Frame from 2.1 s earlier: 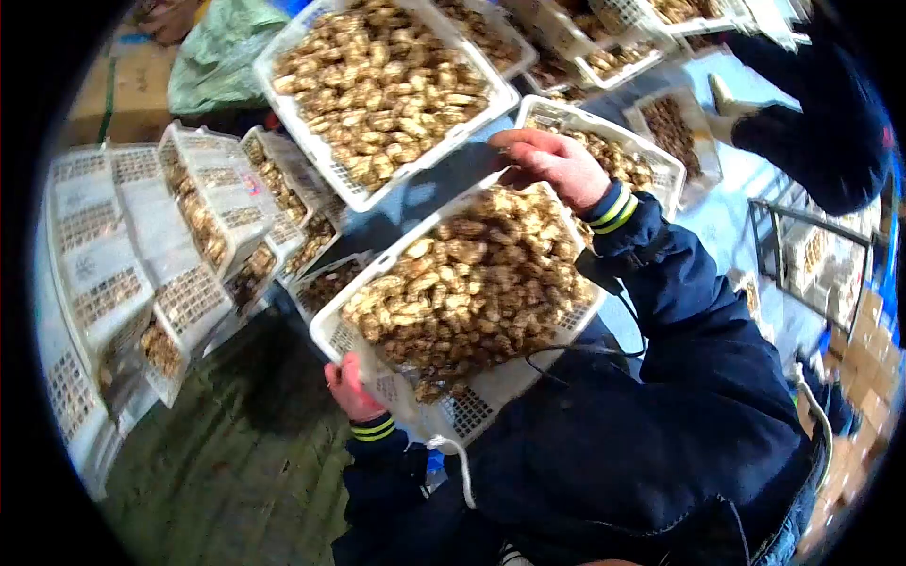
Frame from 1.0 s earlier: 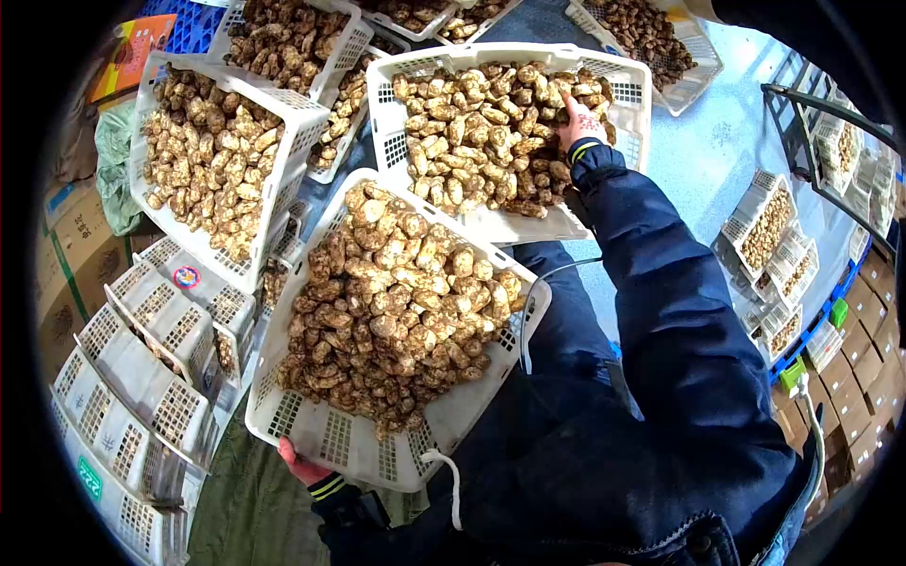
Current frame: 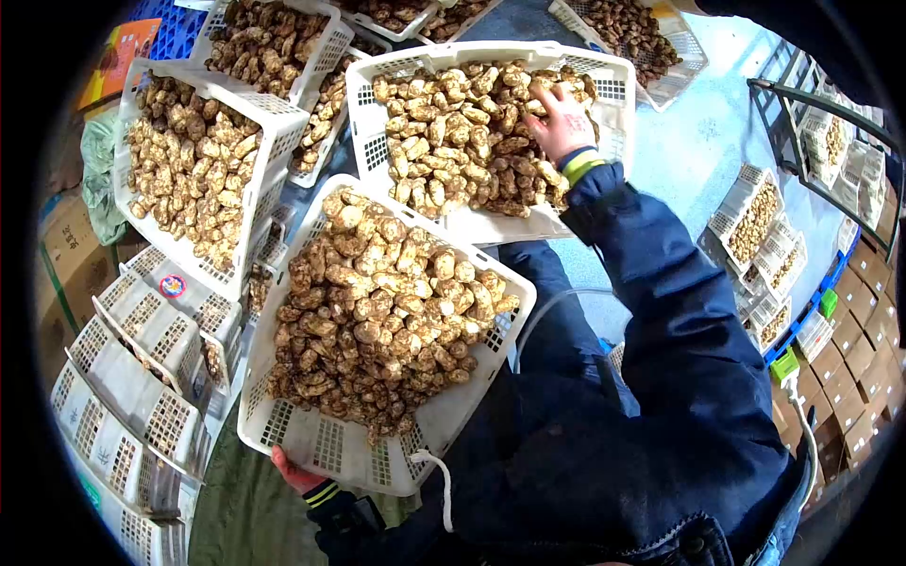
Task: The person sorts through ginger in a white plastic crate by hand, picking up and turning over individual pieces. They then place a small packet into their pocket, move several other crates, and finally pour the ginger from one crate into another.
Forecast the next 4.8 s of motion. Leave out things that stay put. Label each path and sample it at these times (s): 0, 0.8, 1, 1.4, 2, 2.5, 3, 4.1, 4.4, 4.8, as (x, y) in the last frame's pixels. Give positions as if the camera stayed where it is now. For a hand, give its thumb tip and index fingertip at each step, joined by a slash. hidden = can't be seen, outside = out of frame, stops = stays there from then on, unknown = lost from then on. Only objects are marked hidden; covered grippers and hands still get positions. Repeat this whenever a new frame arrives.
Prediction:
white plastic crate of ginger: (382, 331) (385, 330) (385, 330) (384, 329) (383, 330) (384, 331) (384, 331) (372, 336) (357, 351) (352, 347)
piece of ginger: hidden hidden hidden hidden hidden (534, 133) (518, 160) hidden hidden hidden
right hand: (526, 116)/(528, 85) (531, 161)/(521, 153) (537, 116)/(546, 101) (558, 125)/(550, 105) (533, 114)/(527, 87) (550, 122)/(528, 105) (536, 169)/(515, 141) (494, 245)/(482, 230) (499, 236)/(489, 228) (511, 225)/(506, 222)

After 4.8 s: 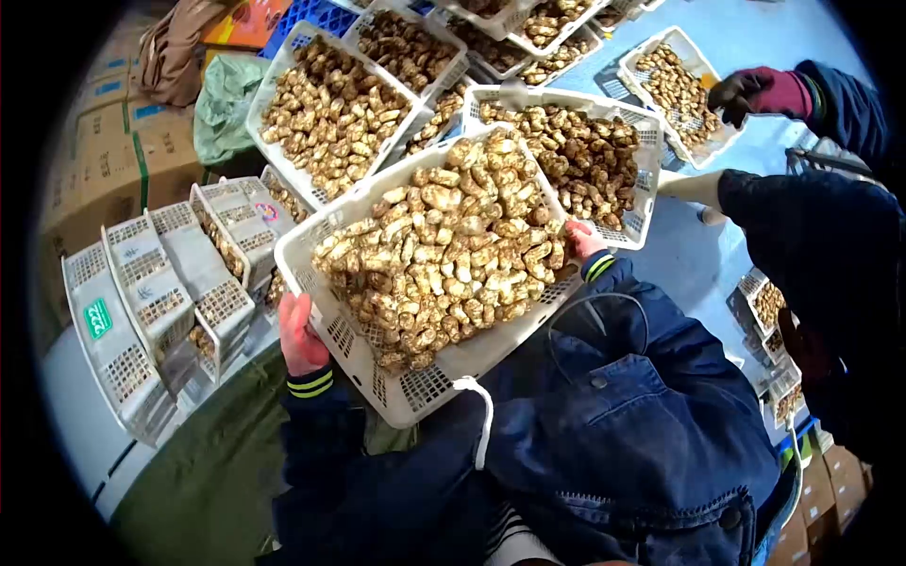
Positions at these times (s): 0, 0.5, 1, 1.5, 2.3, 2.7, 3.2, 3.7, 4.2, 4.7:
white plastic crate of ginger: (432, 269) (559, 181) (586, 178) (638, 166) (638, 166) hidden hidden hidden hidden hidden
white plastic crate of ginger: (334, 113) (334, 113) (334, 113) (334, 113) (322, 130) (384, 206) (487, 295) (489, 302) (496, 307) (490, 312)
left hand: (305, 297)/(311, 283) (433, 220)/(438, 209) (467, 206)/(470, 198) (301, 207)/(303, 202) (268, 182)/(276, 179) (287, 224)/(291, 228) (382, 238)/(393, 249) (400, 244)/(405, 259) (402, 261)/(421, 270) (390, 272)/(399, 277)
right hand: (566, 222)/(562, 219) (629, 55)/(598, 53) (681, 165)/(679, 156) (623, 276)/(626, 270) (363, 91)/(385, 87) (470, 233)/(478, 239) (593, 330)/(584, 333) (600, 327)/(589, 333) (599, 334)/(591, 336) (588, 348)/(583, 344)

